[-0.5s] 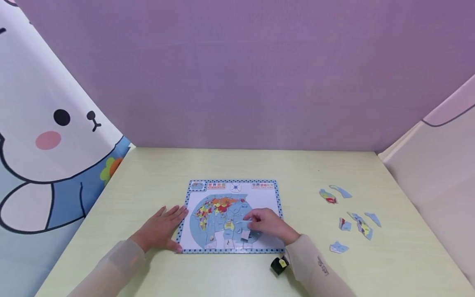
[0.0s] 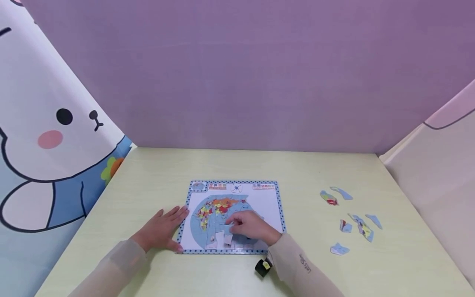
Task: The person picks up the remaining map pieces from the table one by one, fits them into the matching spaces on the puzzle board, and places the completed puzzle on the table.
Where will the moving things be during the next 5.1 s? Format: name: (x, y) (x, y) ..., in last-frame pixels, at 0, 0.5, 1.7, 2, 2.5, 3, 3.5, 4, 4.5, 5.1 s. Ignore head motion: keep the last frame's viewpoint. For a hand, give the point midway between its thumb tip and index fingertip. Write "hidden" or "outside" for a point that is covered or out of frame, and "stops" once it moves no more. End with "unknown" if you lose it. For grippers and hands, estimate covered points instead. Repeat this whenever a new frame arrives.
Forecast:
blue and white oblong puzzle piece: (228, 235) (221, 236) stops
right hand: (226, 228) (219, 230) (216, 234) (216, 235) (216, 236) (216, 236) (216, 237) (230, 221) (245, 218) (258, 224)

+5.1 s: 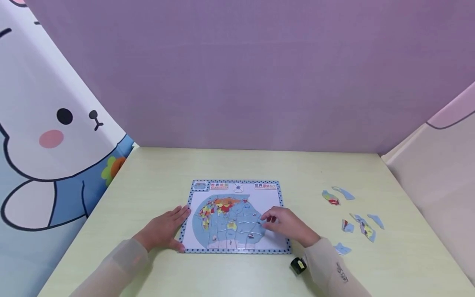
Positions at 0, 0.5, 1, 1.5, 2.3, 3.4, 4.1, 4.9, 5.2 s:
right hand: (260, 224) (274, 230) (281, 235) (300, 241) (329, 243) (341, 248) (340, 250) (338, 248) (336, 246)

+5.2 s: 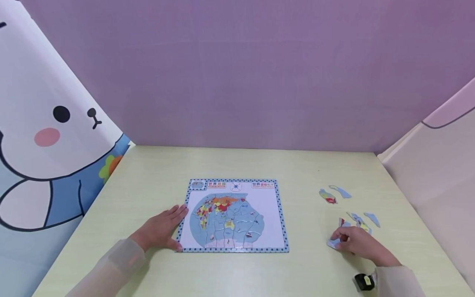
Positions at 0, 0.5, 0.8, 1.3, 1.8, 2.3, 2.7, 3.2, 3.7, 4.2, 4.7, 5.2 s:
small light blue ocean puzzle piece: (334, 243) (327, 238) (321, 236) (310, 233) (301, 236) (285, 234) (279, 234) (274, 238) (271, 239) (265, 239) (261, 241) (260, 241)
right hand: (333, 244) (328, 238) (322, 235) (310, 233) (302, 236) (287, 232) (281, 231) (275, 235) (271, 233) (265, 236) (263, 240) (262, 242)

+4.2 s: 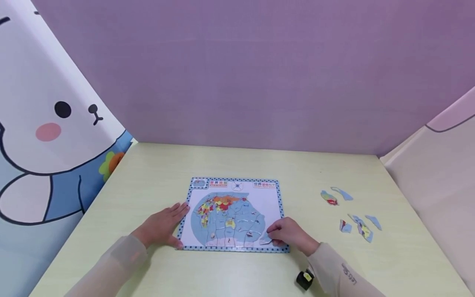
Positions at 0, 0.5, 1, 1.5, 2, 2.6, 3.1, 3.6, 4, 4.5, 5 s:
right hand: (266, 236) (264, 240) (262, 242) (262, 243) (262, 243) (262, 242) (267, 230) (280, 223) (298, 219) (324, 217) (343, 216)

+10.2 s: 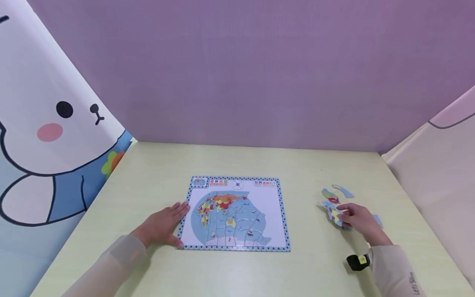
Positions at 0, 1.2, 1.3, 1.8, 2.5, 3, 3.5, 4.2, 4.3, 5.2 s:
long blue and yellow map puzzle piece: (334, 214) (298, 212) (297, 212) (284, 213) (274, 215) (271, 215) stops
right hand: (338, 214) (302, 212) (300, 211) (287, 212) (277, 213) (273, 214) (272, 215) stops

